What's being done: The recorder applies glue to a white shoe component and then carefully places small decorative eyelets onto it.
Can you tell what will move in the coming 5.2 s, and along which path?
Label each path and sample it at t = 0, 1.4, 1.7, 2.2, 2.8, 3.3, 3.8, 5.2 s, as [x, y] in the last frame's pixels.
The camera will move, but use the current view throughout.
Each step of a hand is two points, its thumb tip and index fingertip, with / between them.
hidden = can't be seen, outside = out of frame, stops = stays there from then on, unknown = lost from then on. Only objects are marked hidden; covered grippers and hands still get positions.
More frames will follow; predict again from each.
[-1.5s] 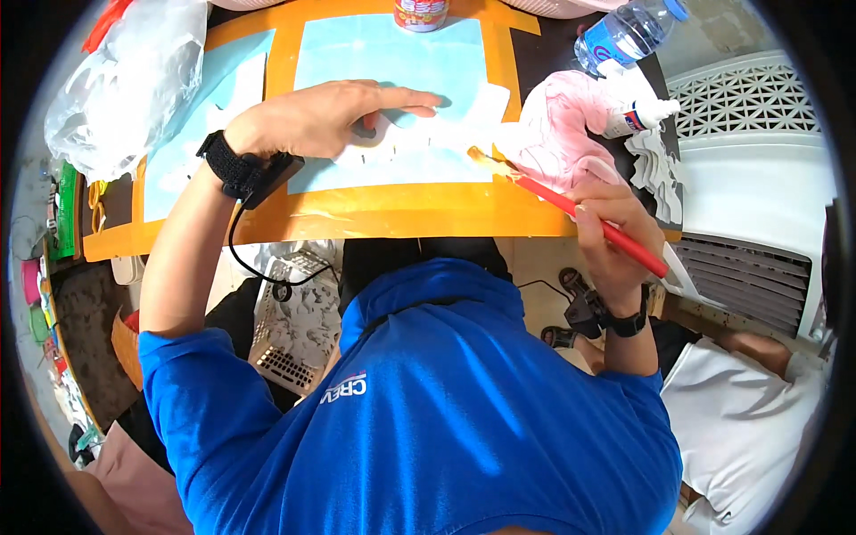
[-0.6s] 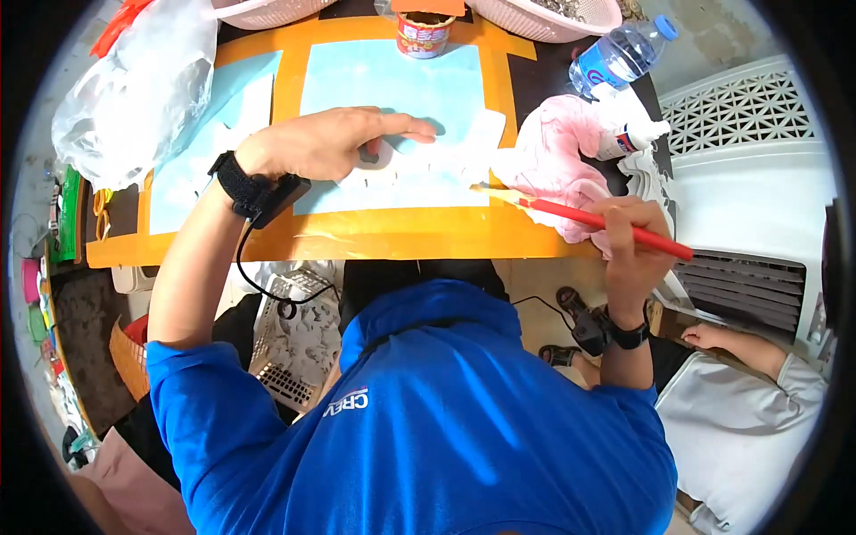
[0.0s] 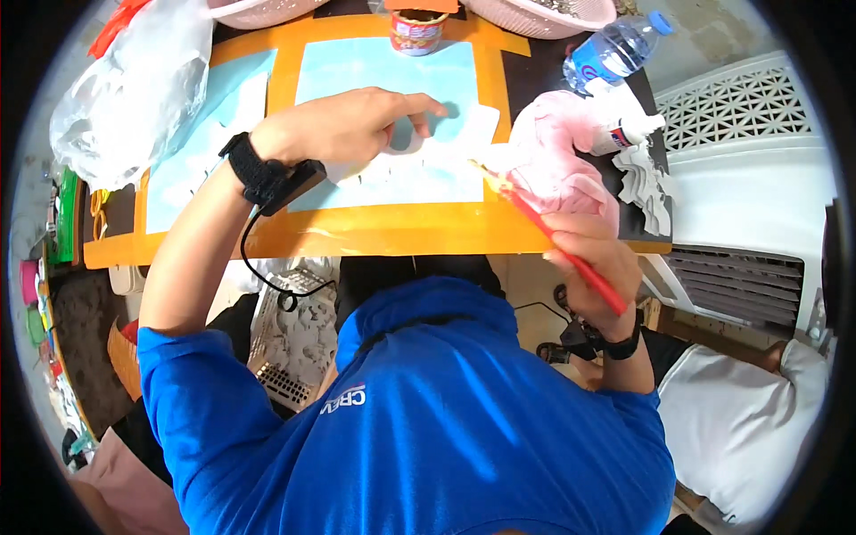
red-handled glue brush: [554, 237] [624, 149] outside outside outside stops
white scalloped shoe piece: [415, 159] [415, 159] [415, 159] [415, 159] [395, 157] [332, 31] [389, 96] [385, 114]
left hand: [378, 134]/[449, 114] [453, 133]/[487, 110] [404, 134]/[456, 105] [271, 182]/[286, 140] [320, 166]/[324, 143] [323, 195]/[315, 106] [311, 143]/[311, 105] [266, 187]/[259, 163]
right hand: [545, 251]/[557, 238] [712, 165]/[681, 121] outside [428, 2]/outside [371, 134]/[352, 114] outside [473, 80]/[482, 63] outside

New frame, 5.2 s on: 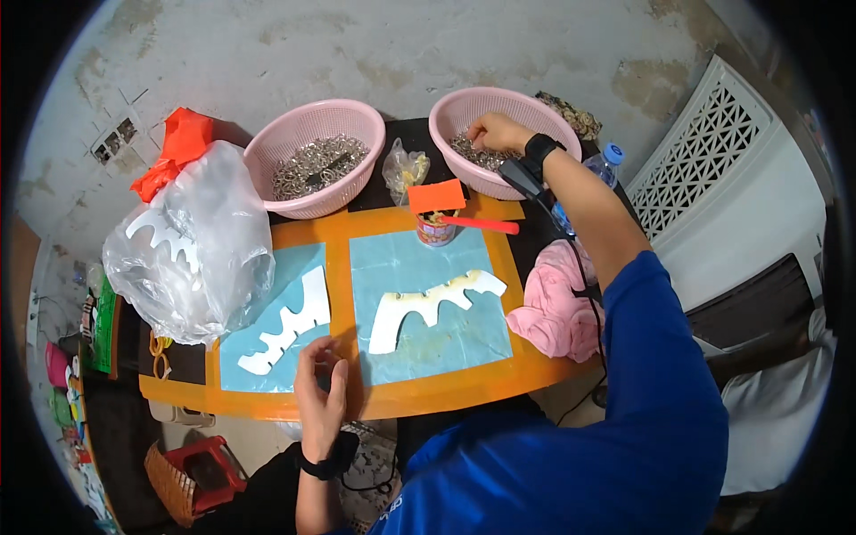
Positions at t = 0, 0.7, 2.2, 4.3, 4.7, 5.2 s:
oval metal eyelet ring: hidden [475, 127] [426, 343] [399, 287] stops
left hand: [340, 363]/[331, 344] [339, 363]/[339, 356] [422, 350]/[417, 340] [397, 348]/[406, 309] [395, 346]/[406, 310] [395, 342]/[394, 308]
right hand: [478, 149]/[469, 138] [477, 135]/[474, 132] [433, 340]/[417, 333] [400, 278]/[404, 275] stops

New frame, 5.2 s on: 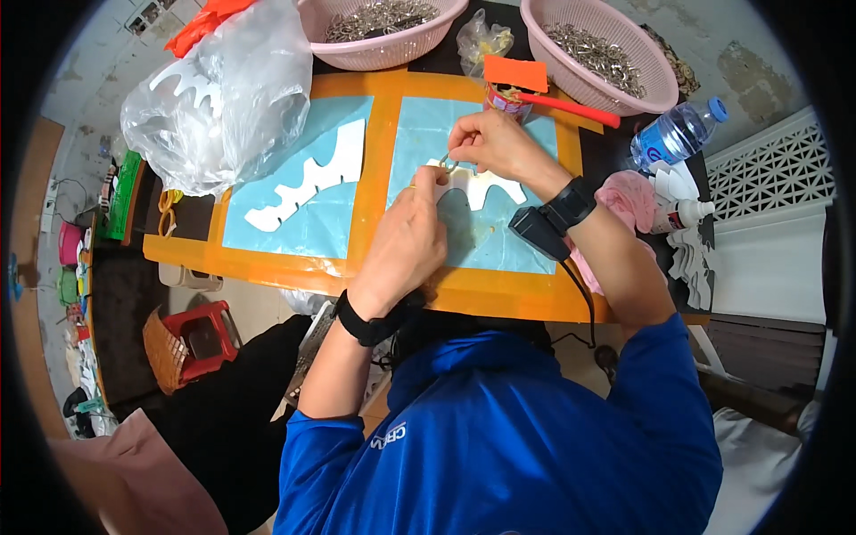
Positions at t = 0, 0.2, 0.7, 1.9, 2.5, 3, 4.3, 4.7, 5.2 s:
left hand: [430, 220]/[438, 181] [425, 219]/[433, 178] [423, 218]/[432, 169] [428, 219]/[434, 160] [414, 222]/[430, 170] [417, 236]/[444, 190] [418, 238]/[441, 206] [428, 236]/[445, 201] [426, 234]/[443, 198]
right hand: [453, 155]/[456, 152] [452, 156]/[454, 153] [452, 156]/[455, 153] [455, 156]/[452, 147] [456, 152]/[454, 146] [449, 165]/[448, 163] [446, 165]/[442, 166] [446, 167]/[445, 167] [446, 166]/[433, 151]

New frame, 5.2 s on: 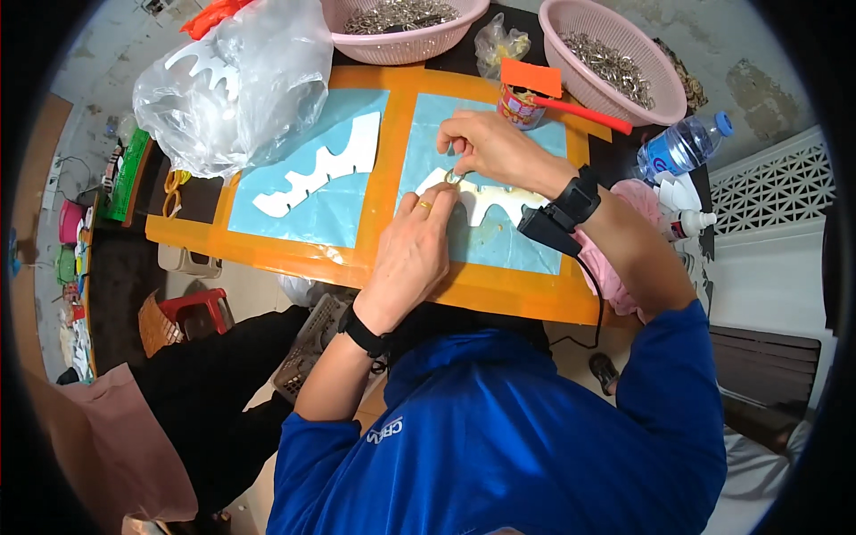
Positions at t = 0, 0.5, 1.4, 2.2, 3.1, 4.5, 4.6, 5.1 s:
oval metal eyelet ring: hidden hidden hidden [472, 236] [486, 180] stops
left hand: [435, 229]/[454, 194] [428, 232]/[455, 196] [434, 216]/[425, 172] [476, 226]/[445, 171] [490, 243]/[494, 222] [486, 240]/[490, 204] stops
right hand: [457, 164]/[445, 148] [463, 166]/[447, 150] [463, 166]/[431, 150] [476, 238]/[462, 215] [486, 169]/[485, 166] stops

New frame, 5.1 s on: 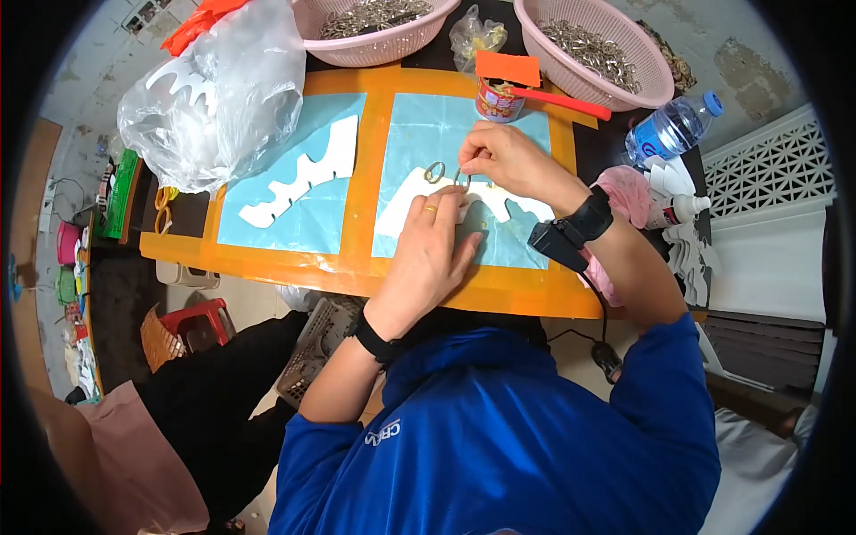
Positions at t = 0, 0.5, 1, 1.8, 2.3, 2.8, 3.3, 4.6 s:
oval metal eyelet ring: hidden hidden hidden hidden hidden [332, 18] [460, 100] [489, 178]
left hand: [473, 237]/[468, 199] [459, 209]/[450, 182] [434, 181]/[427, 158] [342, 49]/[355, 35] [334, 24]/outside [331, 14]/outside [442, 112]/[438, 19] [483, 255]/[504, 212]
right hand: [467, 169]/[471, 163] [471, 174]/[470, 163] [470, 173]/[468, 163] [518, 237]/[511, 227] [528, 249]/[522, 241] [504, 240]/[499, 232] [470, 136]/[478, 113] [487, 173]/[483, 169]

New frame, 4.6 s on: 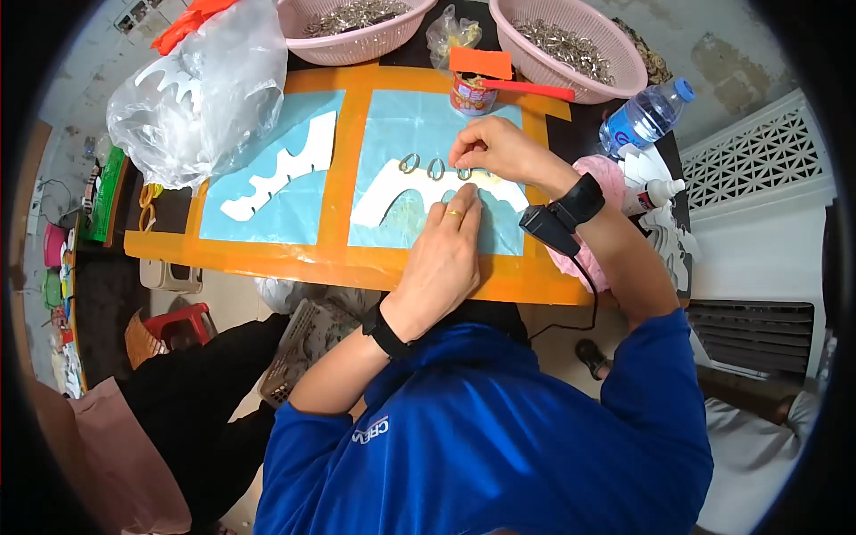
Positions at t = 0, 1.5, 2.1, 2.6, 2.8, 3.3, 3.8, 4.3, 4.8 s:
left hand: [459, 244]/[478, 201] [457, 240]/[475, 201] [452, 223]/[459, 182] [462, 218]/[456, 181] [461, 219]/[454, 181] [455, 219]/[450, 184] [452, 215]/[450, 179] [454, 217]/[450, 183] [453, 209]/[445, 177]

